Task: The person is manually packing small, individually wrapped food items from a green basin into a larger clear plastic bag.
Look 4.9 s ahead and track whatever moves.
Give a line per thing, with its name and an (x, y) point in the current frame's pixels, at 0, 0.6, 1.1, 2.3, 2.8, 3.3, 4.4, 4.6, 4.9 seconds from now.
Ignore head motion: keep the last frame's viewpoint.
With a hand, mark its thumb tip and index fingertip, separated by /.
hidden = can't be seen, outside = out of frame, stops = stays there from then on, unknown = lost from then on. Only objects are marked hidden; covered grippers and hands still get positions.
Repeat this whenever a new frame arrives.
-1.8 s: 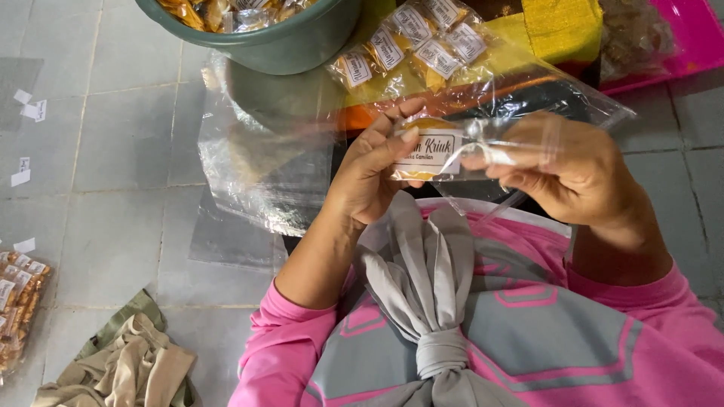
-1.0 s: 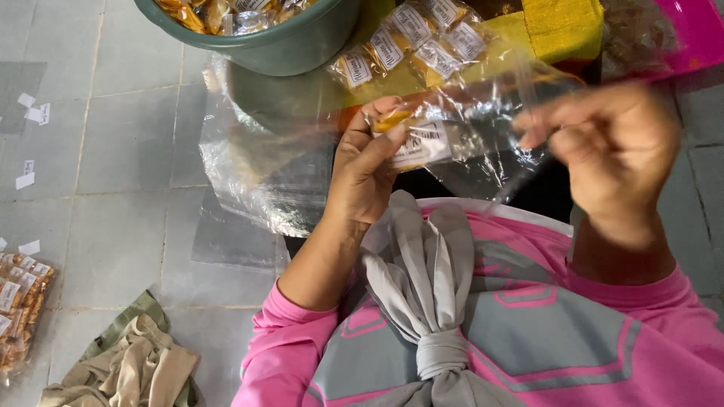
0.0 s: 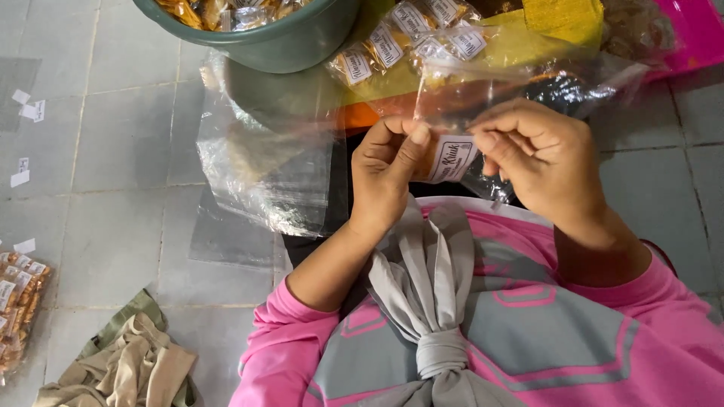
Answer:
small labeled packet of yellow chips: (447, 156) (455, 115) (440, 138) (495, 144) (428, 85) (413, 80) hidden hidden (380, 74)
large clear plastic bag of snack packets: (469, 81) (469, 81) (469, 81) (477, 85) (459, 85) (465, 82) (426, 26) outside (433, 17)
left hand: (421, 137)/(423, 132) (438, 154)/(433, 146) (416, 138)/(405, 110) (519, 232)/(521, 161) (502, 231)/(515, 174) (506, 226)/(511, 169) (363, 55)/(363, 27) (349, 53)/(352, 32) (316, 1)/outside
right hand: (482, 139)/(476, 132) (499, 141)/(499, 142) (488, 182)/(501, 139) (532, 157)/(534, 132) (432, 84)/(438, 72) (401, 100)/(400, 71) (396, 126)/(391, 61) (398, 125)/(388, 46) (391, 117)/(388, 52)

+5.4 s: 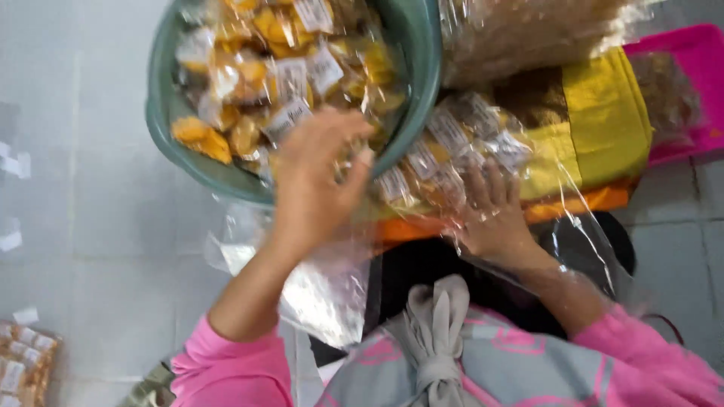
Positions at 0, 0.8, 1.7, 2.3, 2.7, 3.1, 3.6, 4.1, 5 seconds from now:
small labeled packet of yellow chips: hidden hidden (303, 47) (272, 84) (445, 309) (474, 370) (489, 355) (494, 351) (501, 334)
large clear plastic bag of snack packets: (492, 192) (468, 231) (538, 325) stops
left hand: (366, 153)/(368, 127) (311, 82)/(285, 12) (326, 55)/(302, 22) (223, 86)/(245, 55) (424, 252)/(458, 265) (489, 354)/(501, 332) (508, 372)/(510, 355) (520, 374)/(518, 356) (508, 340)/(507, 323)
right hand: (445, 226)/(451, 179) (447, 243)/(462, 219) outside/(568, 342) outside/(487, 367) (532, 366)/(511, 255) (512, 341)/(533, 296) (545, 344)/(538, 331) (524, 358)/(553, 366) (519, 352)/(530, 327)

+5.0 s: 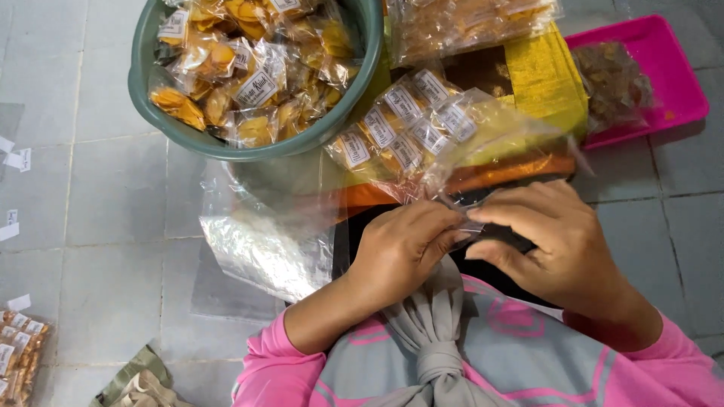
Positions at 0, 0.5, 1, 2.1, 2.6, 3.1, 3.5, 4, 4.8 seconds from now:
small labeled packet of yellow chips: (455, 231) (444, 228) (429, 201) (414, 200) (414, 204) (379, 205) (450, 233) (470, 224) (458, 201)
left hand: (461, 235)/(458, 218) (459, 249)/(447, 198) (427, 218)/(424, 189) (422, 215)/(420, 185) (424, 215)/(426, 190) (393, 223)/(385, 186) (457, 245)/(469, 243) (457, 233)/(452, 211) (455, 241)/(446, 230)
right hand: (473, 248)/(479, 220) (519, 247)/(517, 216) (520, 236)/(523, 222) (505, 227)/(479, 201) (495, 230)/(473, 199) (538, 217)/(530, 214) (503, 228)/(479, 209) (484, 224)/(470, 221) (489, 240)/(489, 233)

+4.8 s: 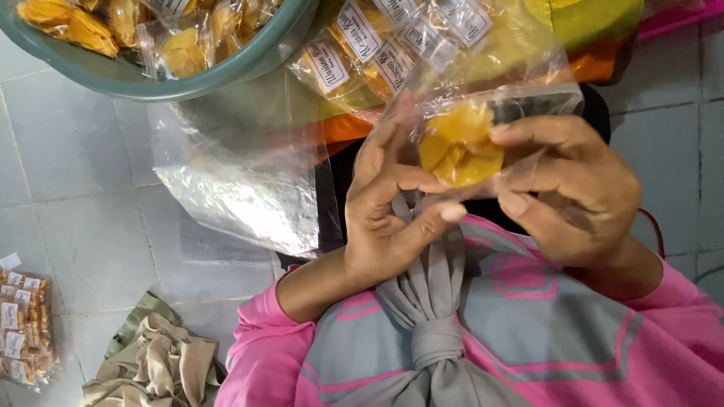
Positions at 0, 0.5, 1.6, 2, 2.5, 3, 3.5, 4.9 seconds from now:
small labeled packet of yellow chips: (460, 145) (457, 168) (603, 236) (520, 157) (473, 111) (468, 96) (397, 89) (368, 79)
large clear plastic bag of snack packets: (441, 66) (441, 66) (441, 66) (453, 50) (423, 63) (444, 76) (431, 77) (435, 89)
left hand: (455, 206)/(443, 192) (441, 196)/(409, 146) (425, 209)/(416, 167) (394, 153)/(396, 103) (419, 164)/(398, 104) (514, 198)/(570, 178) (514, 224)/(559, 220) (397, 138)/(390, 105)
right hand: (502, 194)/(502, 186) (483, 200)/(507, 200) (604, 255)/(636, 195) (489, 167)/(531, 121) (484, 124)/(491, 99) (493, 119)/(490, 90) (417, 91)/(422, 68) (401, 123)/(386, 75)

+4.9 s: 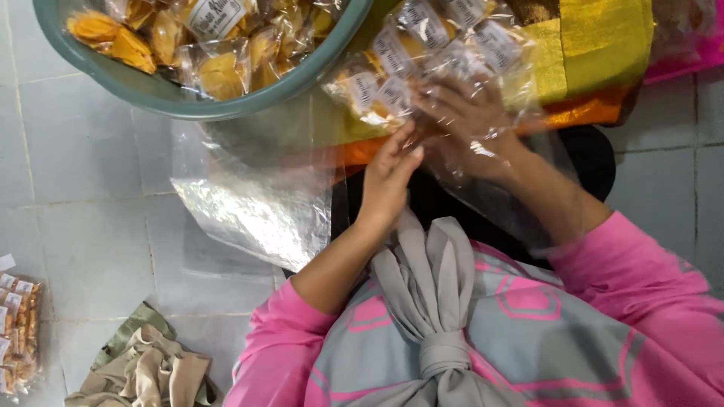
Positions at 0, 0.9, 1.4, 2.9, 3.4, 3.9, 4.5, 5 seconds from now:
small labeled packet of yellow chips: (394, 99) (435, 112) (462, 120) stops
large clear plastic bag of snack packets: (458, 113) (474, 107) (482, 98) (485, 103) (501, 119) (518, 102) (523, 116) (515, 109)
left hand: (418, 156)/(412, 125) (438, 94)/(417, 44) (439, 98)/(430, 56) (484, 90)/(479, 36) (485, 102)/(477, 40) (530, 105)/(523, 27) (531, 121)/(531, 39) (545, 144)/(551, 69)
right hand: (421, 142)/(412, 98) (431, 146)/(437, 106) (445, 129)/(476, 52) (459, 118)/(496, 48) (533, 148)/(558, 99) (554, 145)/(583, 84) (581, 202)/(598, 158) outside

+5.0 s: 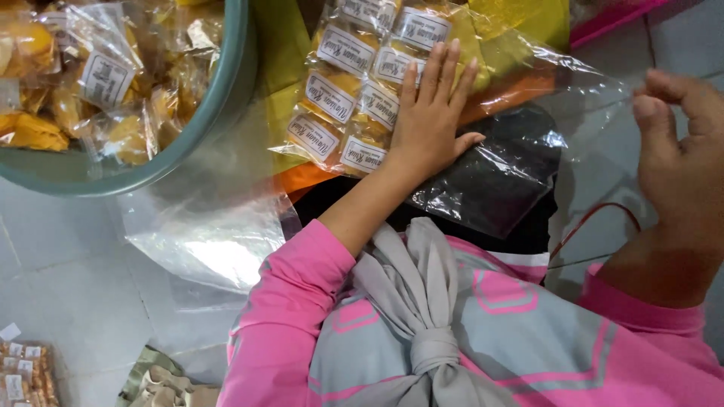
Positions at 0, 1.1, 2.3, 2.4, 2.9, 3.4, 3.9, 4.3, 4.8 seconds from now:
small labeled packet of yellow chips: hidden hidden hidden hidden hidden hidden outside outside (388, 45)
large clear plastic bag of snack packets: (441, 107) (402, 92) (385, 70) (395, 60) (429, 52) (426, 66) (435, 55) stops
left hand: (483, 133)/(469, 58) (404, 179)/(371, 121) (460, 170)/(474, 120) (456, 184)/(473, 123) (418, 181)/(424, 107) outside outside outside (341, 19)/outside
right hand: (642, 99)/(652, 77) (455, 20)/(443, 16) (457, 95)/(506, 19) (498, 77)/(537, 19) (542, 45)/outside (428, 49)/outside (351, 102)/(345, 20) (348, 119)/outside (395, 74)/(393, 28)

